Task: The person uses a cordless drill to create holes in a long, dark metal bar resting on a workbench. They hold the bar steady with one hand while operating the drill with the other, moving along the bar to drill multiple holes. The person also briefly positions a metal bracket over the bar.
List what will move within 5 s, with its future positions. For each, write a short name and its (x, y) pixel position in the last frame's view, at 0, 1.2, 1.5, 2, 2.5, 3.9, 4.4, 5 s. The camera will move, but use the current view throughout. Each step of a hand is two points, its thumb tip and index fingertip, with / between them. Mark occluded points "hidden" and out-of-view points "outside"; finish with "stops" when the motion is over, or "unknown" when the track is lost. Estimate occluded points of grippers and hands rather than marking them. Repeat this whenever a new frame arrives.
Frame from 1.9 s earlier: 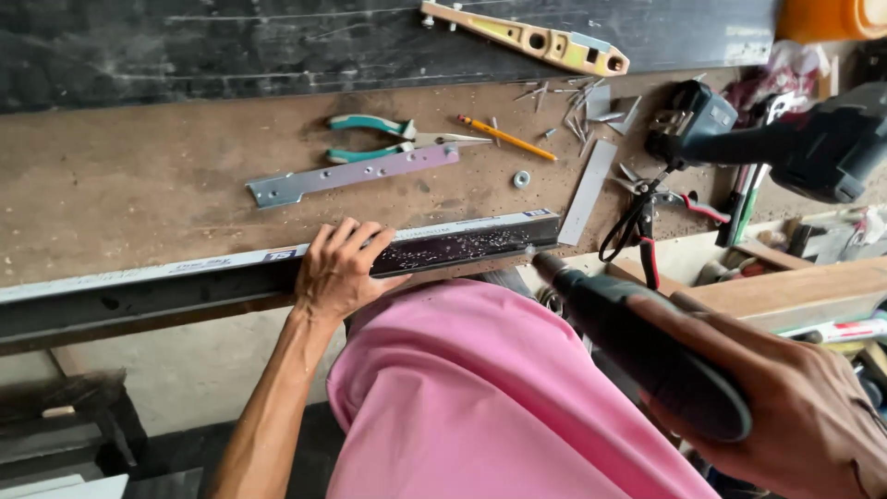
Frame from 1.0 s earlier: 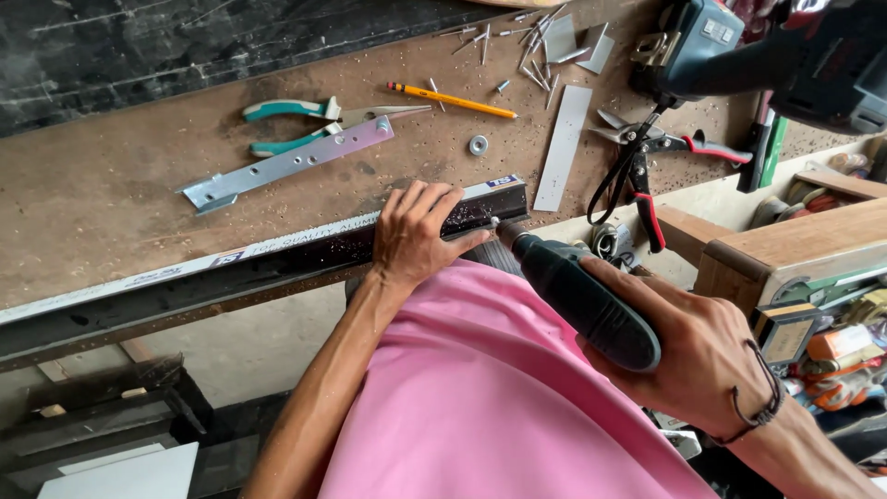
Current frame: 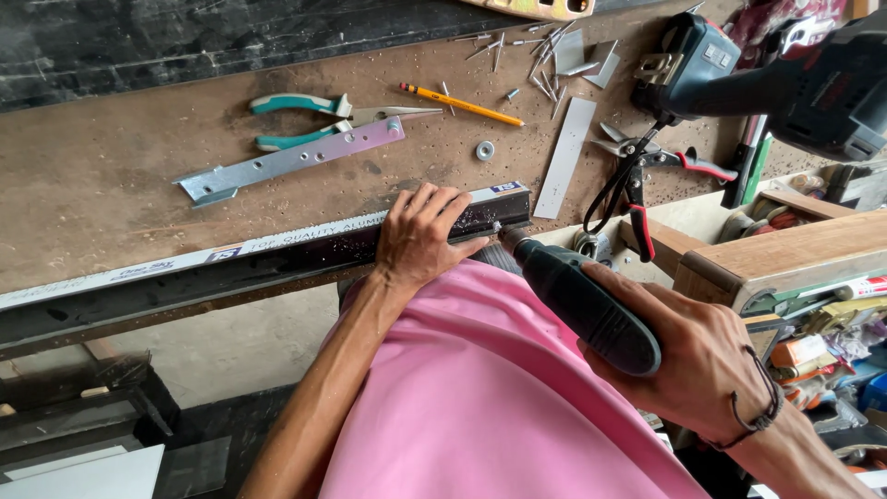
dark green handheld drill: (583, 301) (576, 301) (575, 301) (557, 303) (554, 301) (556, 292) (556, 296) (561, 300)
long black metal bar: (263, 268) (263, 266) (262, 266) (259, 266) (259, 265) (250, 267) (243, 266) (242, 268)
left hand: (493, 238)/(468, 198) (483, 245)/(456, 196) (483, 244)/(457, 195) (450, 253)/(437, 199) stops
right hand: (595, 347)/(588, 267) (585, 345)/(581, 268) (584, 348)/(581, 268) (566, 353)/(562, 264) (569, 352)/(556, 259) (584, 338)/(530, 273) (586, 318)/(515, 277) (585, 319)/(519, 284)

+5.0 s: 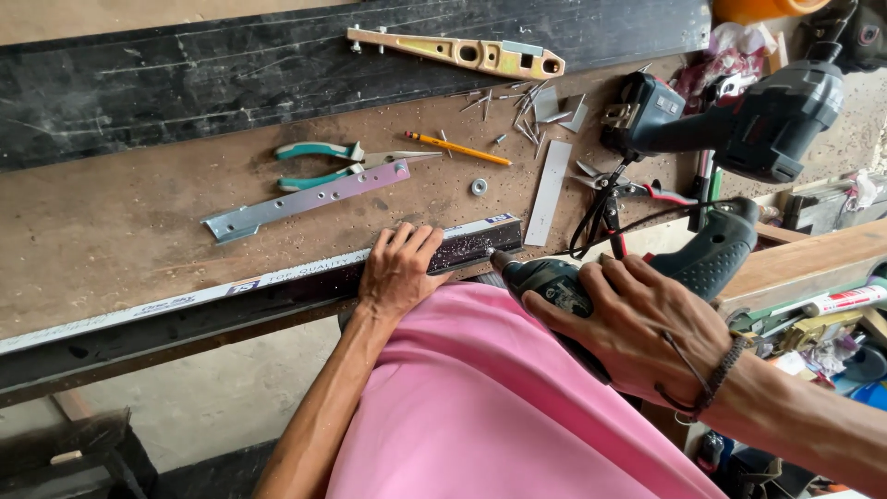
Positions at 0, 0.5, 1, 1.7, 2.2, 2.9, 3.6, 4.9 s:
dark green handheld drill: (563, 305) (568, 304) (577, 310) (578, 323) (574, 322) (573, 320) (563, 316) (561, 314)
long black metal bar: (261, 298) (262, 297) (261, 302) (275, 295) (274, 296) (275, 295) (278, 294) (268, 294)
left hand: (458, 274)/(440, 233) (458, 274)/(440, 233) (459, 273)/(440, 234) (490, 265)/(456, 224) stops
right hand: (586, 321)/(525, 292) (571, 329)/(530, 286) (594, 347)/(560, 280) (590, 365)/(579, 291) (589, 365)/(577, 288) (588, 361)/(574, 287) (580, 358)/(561, 281) (587, 352)/(543, 289)

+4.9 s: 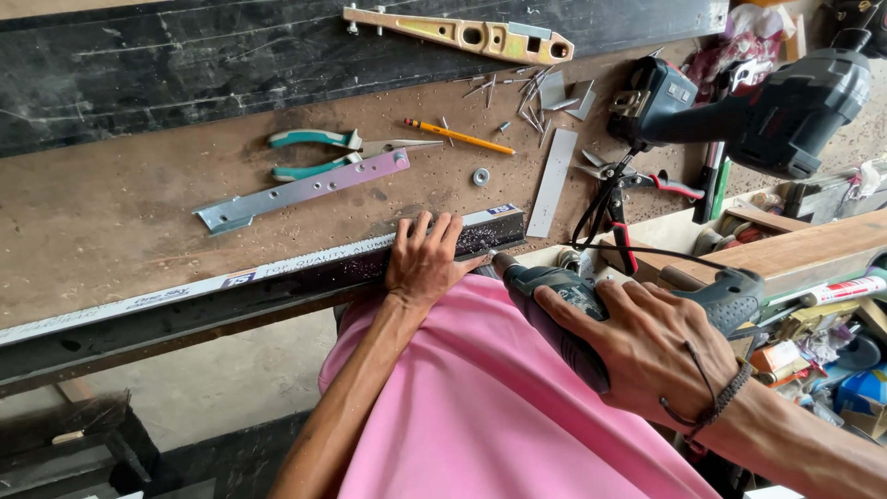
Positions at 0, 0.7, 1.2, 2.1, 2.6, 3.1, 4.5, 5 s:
dark green handheld drill: (563, 313) (566, 311) (574, 344) (508, 363) (443, 358) (440, 355) (575, 365) (632, 373)
long black metal bar: (263, 288) (254, 299) (229, 314) (195, 320) (181, 321) (182, 318) (257, 311) (257, 311)
tapered brass-colored bracket: (467, 35) (467, 35) (467, 35) (467, 35) (467, 35) (467, 35) (476, 60) (476, 252)
left hand: (489, 261)/(457, 215) (493, 262)/(455, 216) (395, 290)/(362, 242) (315, 288)/(299, 245) (378, 277)/(350, 247) (376, 266)/(352, 249) (425, 59)/(415, 57) (428, 265)/(419, 260)
right hand: (588, 352)/(546, 288) (589, 328)/(531, 287) (578, 388)/(571, 299) (512, 414)/(513, 329) (450, 402)/(446, 326) (451, 401)/(443, 324) (568, 414)/(591, 337) (620, 412)/(650, 351)

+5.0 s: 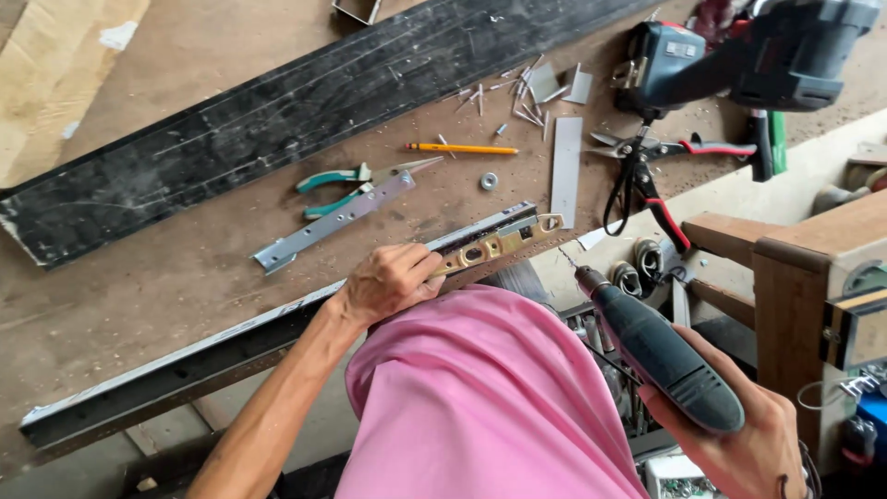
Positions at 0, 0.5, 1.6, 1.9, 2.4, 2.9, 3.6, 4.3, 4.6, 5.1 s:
dark green handheld drill: (660, 353) (660, 353) (650, 346) (629, 346) (621, 351) (648, 344) (629, 342) (494, 342) (481, 339) (477, 337)
long black metal bar: (284, 328) (284, 328) (314, 319) (295, 326) (288, 330) (311, 322) (302, 330) (250, 346) stops
tapered brass-colored bracket: (477, 252) (481, 250) (490, 247) (476, 251) (479, 249) (493, 247) (487, 248) (460, 256) stops
left hand: (441, 271)/(432, 269) (448, 270)/(440, 270) (421, 282)/(412, 267) (398, 291)/(393, 282) stops
right hand: (651, 397)/(678, 327) (653, 399)/(678, 329) (644, 393)/(664, 318) (626, 394)/(643, 318) (615, 402)/(634, 324) (641, 389)/(659, 319) (627, 390)/(642, 315) (508, 391)/(495, 311) (496, 383)/(482, 307) (493, 382)/(476, 305)

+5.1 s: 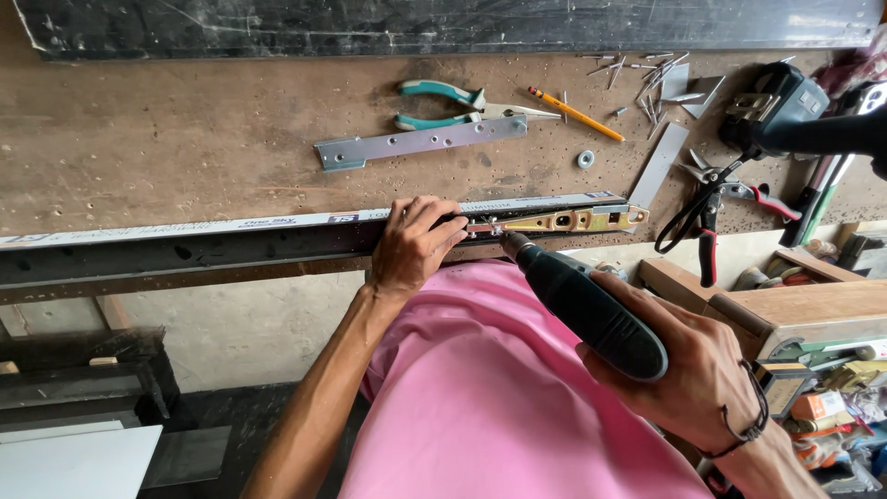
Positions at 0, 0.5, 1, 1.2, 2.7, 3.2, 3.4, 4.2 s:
dark green handheld drill: (588, 308) (580, 302) (576, 303) (576, 302) (555, 293) (553, 290) (557, 291) (558, 297)
right hand: (591, 357)/(600, 276) (586, 350)/(593, 269) (582, 349)/(586, 269) (581, 349)/(584, 269) (561, 332)/(553, 252) (571, 325)/(549, 248) (572, 325)/(551, 248) (575, 328)/(553, 256)

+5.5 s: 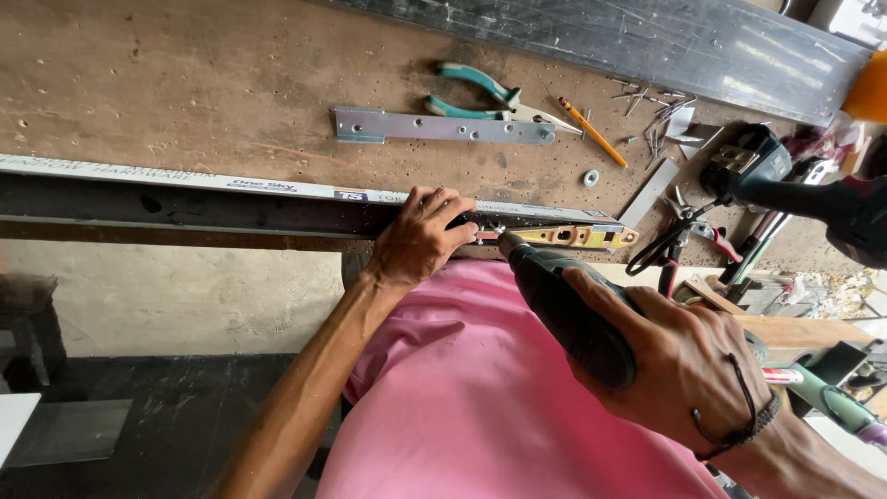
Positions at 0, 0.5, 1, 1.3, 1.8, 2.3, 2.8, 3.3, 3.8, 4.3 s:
dark green handheld drill: (570, 310) (608, 308) (662, 366) (632, 364) (607, 351) (585, 338) (583, 340) (580, 338) (564, 337) (559, 334)
left hand: (478, 231)/(469, 231) (476, 230)/(469, 231) (474, 230)/(475, 223) (473, 230)/(476, 222) (472, 230)/(475, 221) (473, 229)/(476, 222) (473, 230)/(476, 221) (472, 229)/(475, 222) (473, 228)/(475, 221) (456, 217)/(474, 218)
right hand: (590, 340)/(569, 267) (615, 345)/(611, 266) (648, 408)/(674, 319) (627, 407)/(644, 329) (603, 397)/(620, 321) (580, 380)/(596, 305) (575, 377)/(594, 304) (570, 378)/(590, 303) (566, 377)/(579, 301) (561, 392)/(569, 295)

